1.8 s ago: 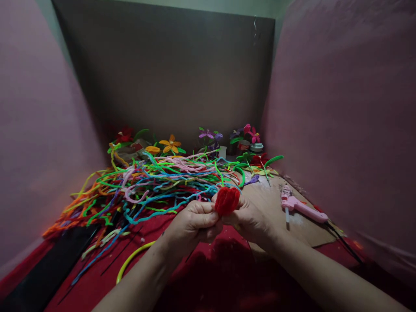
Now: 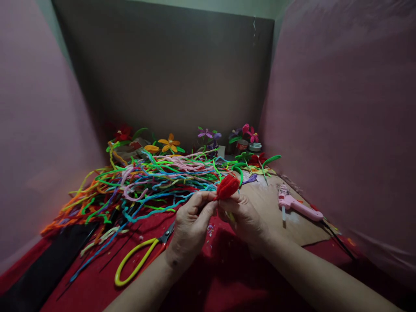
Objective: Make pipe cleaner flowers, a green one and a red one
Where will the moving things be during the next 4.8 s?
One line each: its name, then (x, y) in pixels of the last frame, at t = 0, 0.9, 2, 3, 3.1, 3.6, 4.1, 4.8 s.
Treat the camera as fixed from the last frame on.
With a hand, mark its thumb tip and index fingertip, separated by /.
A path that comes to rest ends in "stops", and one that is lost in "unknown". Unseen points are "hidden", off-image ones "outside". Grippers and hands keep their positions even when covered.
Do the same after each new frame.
red pipe cleaner flower: (228, 187) (230, 189) (225, 192) (225, 191) (226, 191) (226, 191) (225, 196) (223, 188)
small yellowish tape roll: (231, 218) (235, 220) (237, 222) (224, 215) (225, 214) (225, 217) (226, 217) (222, 216)
left hand: (217, 204)/(219, 201) (217, 207)/(223, 202) (219, 202)/(217, 215) (219, 200)/(214, 216) (219, 200)/(213, 216) (220, 200)/(212, 218) (221, 201)/(215, 220) (216, 196)/(210, 214)
right hand: (220, 203)/(219, 204) (222, 203)/(224, 203) (221, 209)/(216, 199) (233, 195)/(235, 188) (232, 196)/(238, 193) (229, 192)/(235, 189) (229, 192)/(222, 187) (233, 194)/(227, 180)

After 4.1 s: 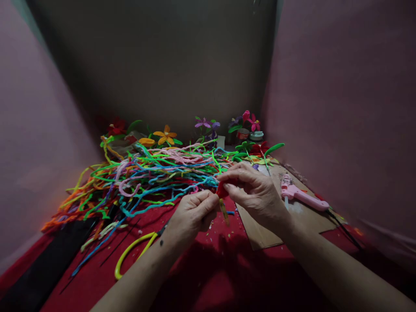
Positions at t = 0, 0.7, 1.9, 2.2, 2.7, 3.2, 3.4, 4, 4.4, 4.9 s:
red pipe cleaner flower: (222, 189) (220, 181) (224, 186) (223, 190) (228, 190) (223, 187) (223, 187) (223, 185) (216, 184) (212, 187)
small yellowish tape roll: (224, 211) (219, 210) (233, 200) (233, 207) (233, 218) (229, 215) stops
left hand: (218, 194)/(212, 214) (212, 189)/(206, 209) (212, 196)/(213, 218) (214, 202)/(213, 227) (222, 199)/(222, 218) (217, 195)/(212, 191) (218, 195)/(213, 188) (220, 199)/(216, 198) (214, 181)/(209, 167) (208, 188)/(211, 183)
right hand: (226, 185)/(218, 180) (230, 187)/(224, 171) (222, 199)/(218, 201) (222, 204)/(217, 207) (225, 203)/(222, 210) (220, 204)/(216, 205) (221, 204)/(216, 206) (221, 204)/(219, 203) (218, 208)/(213, 209) (219, 208)/(215, 207)

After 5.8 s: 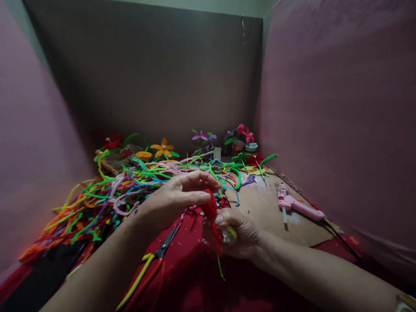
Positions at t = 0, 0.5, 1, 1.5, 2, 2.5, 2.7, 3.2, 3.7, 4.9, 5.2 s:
red pipe cleaner flower: (209, 206) (207, 209) (211, 202) (220, 186) (221, 187) (218, 188) (218, 190) (215, 184) (209, 191) (215, 186) (213, 186)
small yellowish tape roll: (229, 234) (227, 235) (229, 231) (228, 217) (227, 218) (223, 220) (222, 220) (224, 214) (225, 224) (224, 215) (225, 214)
left hand: (211, 196)/(216, 186) (214, 194)/(211, 201) (211, 187)/(213, 187) (219, 210)/(212, 200) (210, 207)/(215, 208) (214, 202)/(212, 207) (213, 204)/(212, 214) (213, 201)/(206, 198) (219, 182)/(216, 185) (209, 202)/(211, 206) (211, 201)/(208, 207)
right hand: (218, 224)/(214, 222) (216, 224)/(218, 226) (217, 220)/(217, 220) (218, 204)/(219, 202) (216, 202)/(214, 203) (212, 204)/(211, 210) (212, 204)/(210, 211) (212, 199)/(213, 204) (208, 208)/(219, 217) (210, 202)/(218, 210) (210, 204)/(211, 208)

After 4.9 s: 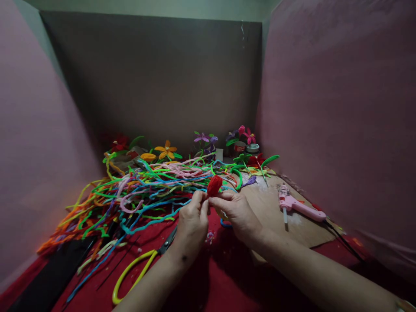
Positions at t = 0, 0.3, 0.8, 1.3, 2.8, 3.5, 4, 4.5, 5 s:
red pipe cleaner flower: (214, 186) (212, 186) (212, 187) (212, 190) (205, 205) (207, 209) (207, 203) (220, 185) (220, 183)
small yellowish tape roll: (223, 214) (223, 213) (224, 211) (225, 217) (221, 227) (220, 229) (220, 228) (225, 210) (226, 208)
left hand: (209, 202)/(211, 205) (211, 200)/(208, 206) (215, 203)/(208, 209) (209, 202)/(208, 191) (207, 192)/(204, 197) (209, 196)/(204, 199) (207, 184)/(203, 194) (219, 207)/(218, 199) (213, 198)/(215, 207)
right hand: (210, 201)/(217, 209) (209, 203)/(209, 206) (214, 203)/(222, 211) (213, 205)/(211, 211) (209, 220)/(215, 224) (210, 223)/(205, 226) (210, 220)/(207, 222) (215, 197)/(214, 196) (213, 196)/(216, 198)

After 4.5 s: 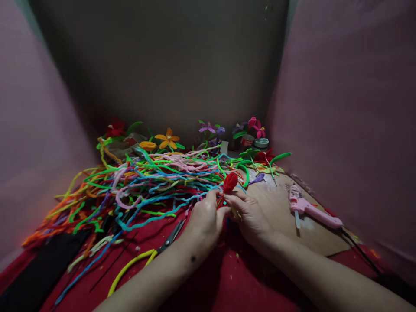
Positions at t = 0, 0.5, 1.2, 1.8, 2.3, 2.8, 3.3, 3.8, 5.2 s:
red pipe cleaner flower: (230, 183) (232, 182) (230, 184) (222, 194) (220, 196) (230, 185) (231, 189) (228, 186) (220, 196)
small yellowish tape roll: (236, 212) (238, 212) (236, 212) (236, 231) (234, 228) (239, 216) (240, 222) (235, 216) hidden
left hand: (228, 208)/(226, 199) (222, 198)/(224, 207) (227, 202)/(227, 211) (227, 197)/(233, 187) (205, 180)/(203, 192) (225, 209)/(224, 192) (215, 207)/(220, 207) (222, 198)/(221, 206) (228, 194)/(222, 188)
right hand: (226, 197)/(224, 196) (224, 196)/(227, 199) (225, 201)/(222, 197) (219, 215)/(226, 219) (217, 214)/(225, 217) (226, 201)/(224, 200) (223, 202)/(221, 201) (222, 203)/(217, 200) (221, 216)/(222, 229)

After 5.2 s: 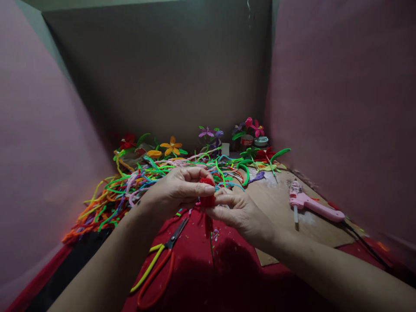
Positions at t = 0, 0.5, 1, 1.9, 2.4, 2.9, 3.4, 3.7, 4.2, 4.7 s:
red pipe cleaner flower: (207, 192) (211, 188) (220, 179) (220, 181) (223, 185) (223, 190) (218, 191) (217, 192) (219, 194) (223, 195)
small yellowish tape roll: hidden hidden (229, 209) (230, 210) (229, 211) (221, 214) (214, 217) (209, 212) (215, 213) (215, 218)
left hand: (214, 190)/(210, 185) (206, 182)/(208, 176) (222, 203)/(217, 194) (217, 197)/(215, 202) (219, 201)/(218, 211) (214, 204)/(220, 209) (207, 204)/(208, 216) (207, 205)/(206, 216) (208, 205)/(209, 213) (212, 207)/(212, 215)
right hand: (208, 209)/(210, 220) (208, 205)/(210, 208) (215, 193)/(211, 193) (216, 199)/(211, 195) (218, 199)/(215, 198) (216, 205)/(211, 205) (225, 201)/(219, 189) (226, 195)/(222, 179) (227, 195)/(220, 188) (218, 200)/(220, 196)

